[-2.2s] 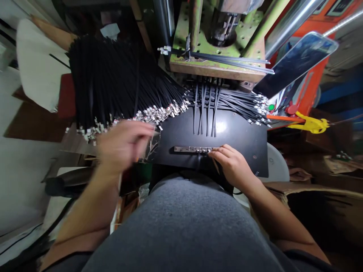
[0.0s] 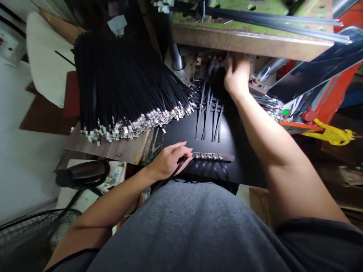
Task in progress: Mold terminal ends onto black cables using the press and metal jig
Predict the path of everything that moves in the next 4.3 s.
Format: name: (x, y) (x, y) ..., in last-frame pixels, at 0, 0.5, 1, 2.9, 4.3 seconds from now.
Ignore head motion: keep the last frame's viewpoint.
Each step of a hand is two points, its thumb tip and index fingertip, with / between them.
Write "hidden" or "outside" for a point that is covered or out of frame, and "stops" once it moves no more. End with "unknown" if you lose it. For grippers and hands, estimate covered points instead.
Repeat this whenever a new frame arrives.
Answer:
slotted metal jig bar: hidden (225, 60) (231, 65) (248, 133) (248, 133)
bunch of black cables: (207, 171) (207, 171) (207, 171) (213, 108) (215, 113)
left hand: (189, 158)/(192, 157) (201, 119)/(214, 117) (208, 75)/(216, 67) (219, 66)/(222, 56) (159, 169)/(162, 170)

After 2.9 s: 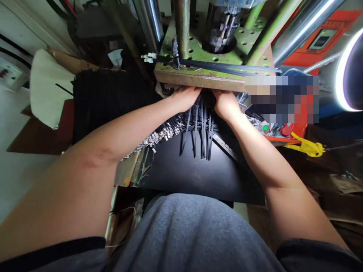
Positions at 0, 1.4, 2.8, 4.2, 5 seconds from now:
slotted metal jig bar: (226, 148) (226, 148) (196, 176) (196, 173) (194, 172)
bunch of black cables: (199, 128) (197, 137) stops
left hand: (200, 94)/(203, 86) (151, 190)/(155, 190) (153, 146)/(165, 145) (160, 171)/(168, 171) (179, 179)/(179, 176)
right hand: (215, 97)/(211, 89) (233, 194)/(231, 182) (203, 169)/(196, 165) (209, 181)/(204, 183) (167, 154)/(171, 147)

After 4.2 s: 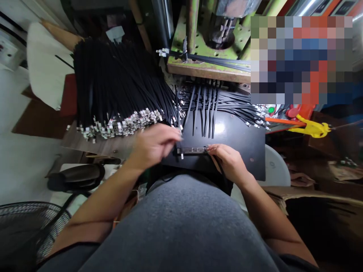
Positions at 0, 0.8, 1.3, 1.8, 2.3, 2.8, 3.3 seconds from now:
bunch of black cables: (216, 165) (212, 164) (210, 164) (206, 167) (207, 166) (211, 166) (213, 166)
left hand: (164, 141)/(171, 141) (182, 154)/(181, 150) unknown
right hand: (212, 154)/(207, 156) (170, 127)/(174, 122) (252, 136)/(251, 137) (272, 151)/(255, 149) (220, 152)/(213, 155) (225, 152)/(217, 153) (225, 153)/(219, 157)

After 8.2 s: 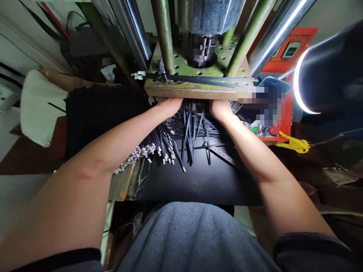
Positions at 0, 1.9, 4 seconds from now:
slotted metal jig bar: (223, 156) (223, 156) (204, 186)

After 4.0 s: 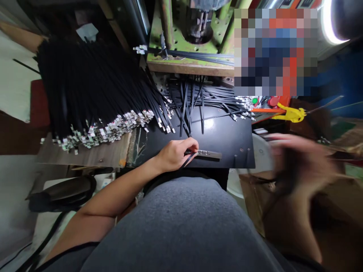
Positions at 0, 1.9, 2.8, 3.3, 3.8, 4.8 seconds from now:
slotted metal jig bar: (201, 153) (193, 153) (204, 149) (195, 153) stops
bunch of black cables: (187, 162) (212, 168) (211, 168) (197, 162) stops
comb-shaped plastic runner: hidden hidden hidden (192, 56) (195, 68) hidden
left hand: (193, 153)/(196, 151) (158, 149)/(167, 150) (203, 148)/(216, 136) (128, 136)/(126, 132) (179, 158)/(180, 154) unknown

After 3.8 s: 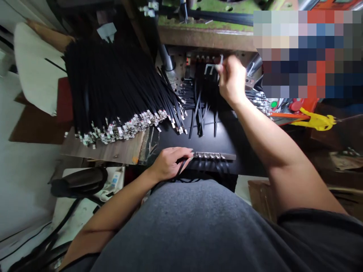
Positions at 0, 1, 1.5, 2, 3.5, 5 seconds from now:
slotted metal jig bar: hidden hidden (239, 118) (245, 124) (245, 129) (245, 129)
bunch of black cables: (202, 110) (202, 110) (213, 132) (239, 141) (242, 100) (239, 105)
right hand: (219, 62)/(217, 63) (222, 36)/(220, 36) (256, 135)/(256, 131) (269, 130)/(262, 113) (274, 109)/(268, 107) (264, 111)/(262, 115)

